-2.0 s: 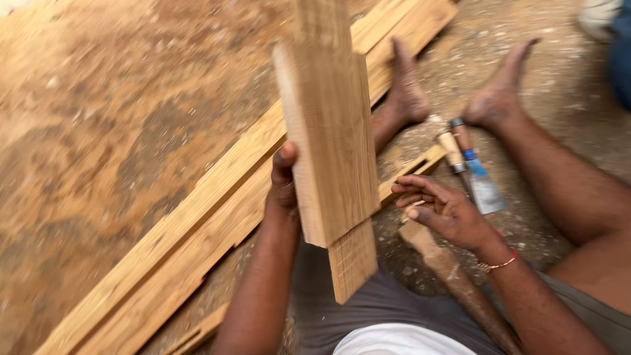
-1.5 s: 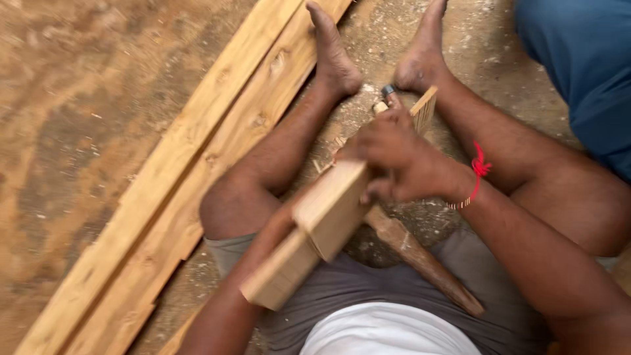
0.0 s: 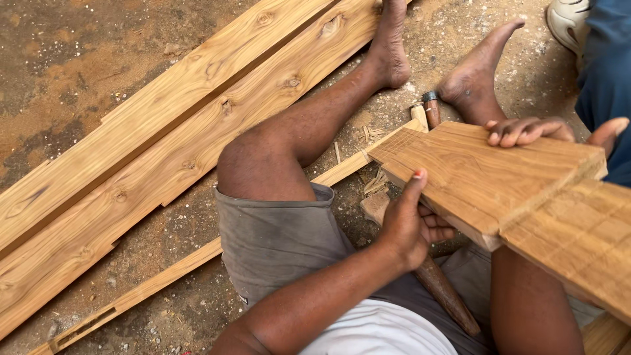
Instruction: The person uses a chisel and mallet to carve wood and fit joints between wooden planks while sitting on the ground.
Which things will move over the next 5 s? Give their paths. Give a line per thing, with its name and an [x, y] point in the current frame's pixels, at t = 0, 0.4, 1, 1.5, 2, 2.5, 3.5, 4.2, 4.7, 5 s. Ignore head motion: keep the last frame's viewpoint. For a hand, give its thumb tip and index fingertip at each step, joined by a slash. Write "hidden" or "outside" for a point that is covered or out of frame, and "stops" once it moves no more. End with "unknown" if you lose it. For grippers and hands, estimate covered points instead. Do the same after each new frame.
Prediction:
short wide wooden board with tenons: [490, 179] [466, 92] [438, 83] [447, 82] [473, 81] [477, 76] [479, 70] [479, 72] [474, 69] [464, 73]
wooden club mallet: [426, 271] [426, 271] [426, 271] [426, 271] [426, 271] [597, 163] outside hidden hidden hidden
left hand: [418, 173]/[444, 194] [383, 146]/[375, 101] [442, 123]/[431, 94] [466, 115]/[452, 92] [467, 111]/[463, 74] [462, 100]/[448, 33] [457, 92]/outside [465, 94]/[471, 21] [464, 91]/[466, 26] [459, 87]/[459, 28]
right hand: [623, 144]/[527, 152] [551, 37]/[497, 33] [520, 45]/[480, 40] [530, 44]/[475, 35] [413, 217]/[428, 182] [527, 192]/[525, 153] outside outside outside outside

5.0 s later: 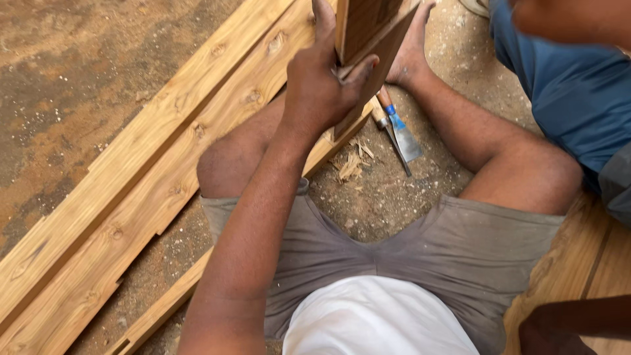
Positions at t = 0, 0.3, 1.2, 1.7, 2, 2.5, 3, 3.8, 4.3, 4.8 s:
short wide wooden board with tenons: [375, 49] [375, 51] [388, 47] [426, 113] [433, 136] [462, 169] [461, 173] [455, 162] [440, 143] [435, 135]
long wooden rail with mortise slots: [199, 270] [199, 270] [199, 270] [199, 270] [217, 251] [212, 281] [202, 292] [195, 295] [197, 289] [210, 271]
left hand: [375, 61]/[360, 18] [374, 62]/[359, 20] [376, 69]/[365, 55] [357, 167]/[341, 100] [222, 264]/[223, 227] [252, 283]/[233, 264] [248, 287]/[231, 271] [242, 287]/[224, 272] [233, 282]/[222, 279] [227, 268]/[221, 259]
right hand: outside outside [409, 228]/[405, 190] [489, 28]/[438, 66] [528, 91]/[482, 125] [564, 190]/[528, 151] [561, 213]/[527, 152] [560, 187]/[519, 138] [535, 145]/[502, 112] [525, 84]/[490, 111]

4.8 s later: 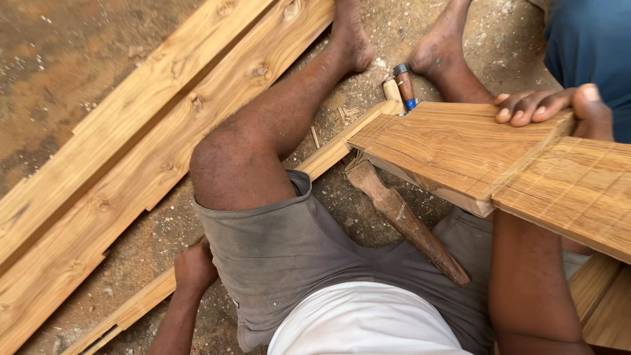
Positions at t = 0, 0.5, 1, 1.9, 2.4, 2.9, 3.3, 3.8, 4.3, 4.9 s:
short wide wooden board with tenons: [468, 153] [471, 163] [349, 126] [336, 153] [315, 171] [310, 177] [310, 177] hidden hidden hidden
long wooden rail with mortise slots: [202, 251] [155, 235] [133, 239] [182, 228] stops
wooden club mallet: [406, 219] [406, 219] [406, 219] [406, 219] [406, 219] [406, 219] [406, 219] [397, 230] [409, 219] [560, 141]
wide chisel with blue neck: [407, 97] [407, 97] [407, 97] [407, 97] [409, 114] [409, 105] [407, 99] [412, 108] [406, 111] [411, 114]
left hand: [220, 250]/[215, 241] [193, 209]/[184, 209] [180, 194]/[170, 193] [331, 136]/[328, 113] [305, 171]/[303, 161] [384, 89]/[358, 83] [462, 76]/[442, 72] [462, 92]/[448, 71] [459, 92]/[442, 85] [454, 97]/[445, 85]
right hand: [595, 105]/[542, 131] [549, 83]/[512, 102] [285, 150]/[303, 153] [308, 235]/[304, 212] [416, 126]/[423, 112] [399, 115]/[407, 105] [403, 180]/[407, 154] [390, 220]/[396, 195] [396, 224]/[412, 182] [529, 143]/[548, 112]

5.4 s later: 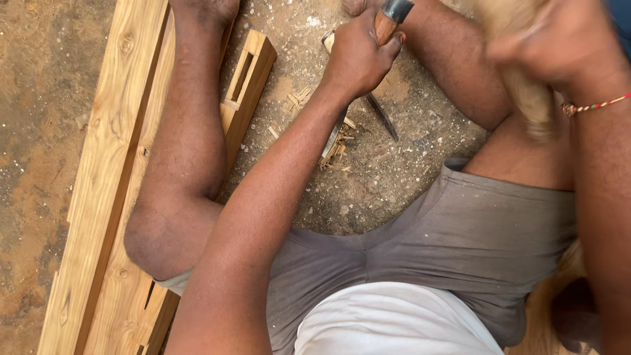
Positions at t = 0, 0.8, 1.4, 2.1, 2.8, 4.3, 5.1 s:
wooden club mallet: [518, 44] [493, 62] [462, 47] [515, 64] [424, 67] [394, 93] [425, 80]
wide chisel with blue neck: [363, 71] [366, 72] [363, 81] [352, 80] [343, 90] [332, 103] [331, 96]
left hand: [399, 41]/[383, 31] [403, 35]/[389, 19] [398, 47]/[381, 25] [382, 53]/[371, 39] [369, 74]/[361, 66] [356, 87]/[348, 74] [353, 82]/[344, 65]
right hand: [484, 86]/[491, 5] [469, 99]/[491, 0] [478, 78]/[488, 5] [488, 60]/outside [444, 105]/[439, 26] [419, 120]/[412, 49] [412, 96]/[431, 26]

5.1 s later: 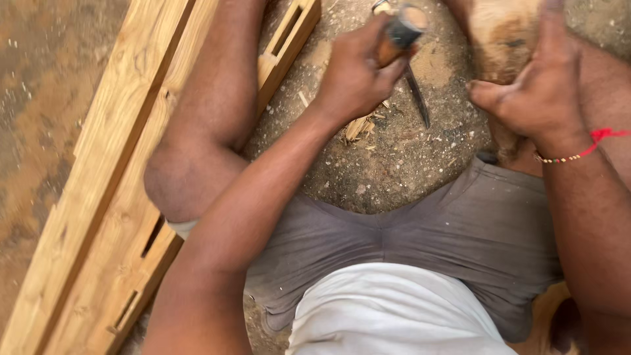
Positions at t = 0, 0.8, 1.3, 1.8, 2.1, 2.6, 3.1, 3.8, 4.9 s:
wooden club mallet: [503, 54] [454, 57] [457, 61] [428, 75] [424, 74] [399, 92] [399, 99] [404, 105] [291, 55]
wide chisel with blue neck: [380, 64] [366, 72] [353, 81] [267, 63] [215, 114] [225, 136] [228, 126] [221, 125] [223, 131]
left hand: [407, 53]/[401, 32] [392, 60]/[386, 47] [377, 69]/[370, 60] [303, 38]/[291, 32] [262, 90]/[248, 95] [271, 112]/[255, 117] [276, 101]/[260, 125] [263, 102]/[252, 105] [258, 102]/[248, 113]
right hand: [468, 77]/[512, 1] [465, 94]/[485, 29] [457, 100]/[473, 20] [428, 113]/[433, 23] [425, 119]/[430, 28] [410, 139]/[408, 49] [411, 144]/[408, 60] [412, 150]/[416, 71] [338, 83]/outside

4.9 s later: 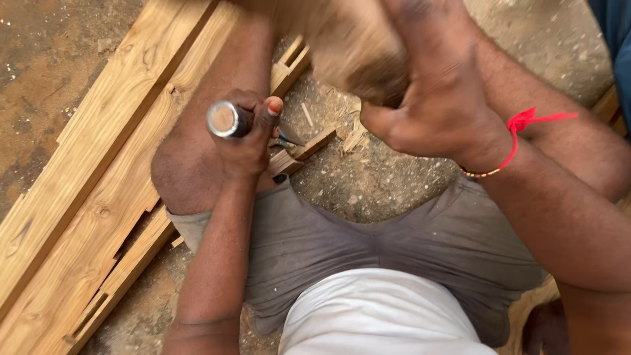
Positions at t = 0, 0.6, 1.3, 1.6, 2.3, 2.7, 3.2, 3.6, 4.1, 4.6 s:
short wide wooden board with tenons: [291, 158] [291, 158] [291, 158] [291, 158] [332, 165] [346, 129] [537, 26] outside outside outside
long wooden rail with mortise slots: [162, 223] [162, 223] [162, 223] [162, 223] [162, 223] [150, 234] [193, 221] [194, 224] [266, 134] [266, 134]
wooden club mallet: [360, 54] [412, 148] [410, 191] stops
wide chisel with blue neck: [248, 126] [256, 114] [404, 64] [420, 79] [418, 85] stops
left hand: [278, 106]/[266, 115] [286, 92]/[274, 108] [367, 55]/[361, 18] [318, 160]/[307, 122] [324, 140]/[316, 116] [286, 12]/outside [206, 207]/[193, 202] [210, 217]/[200, 216] [252, 7]/outside [304, 27]/outside
right hand: [370, 90]/outside [410, 183]/[421, 107] [411, 74]/[409, 69] [414, 92]/[424, 84] [341, 143]/[333, 87] [397, 100]/[407, 80] [617, 1]/outside outside [367, 13]/outside [407, 63]/[405, 52]

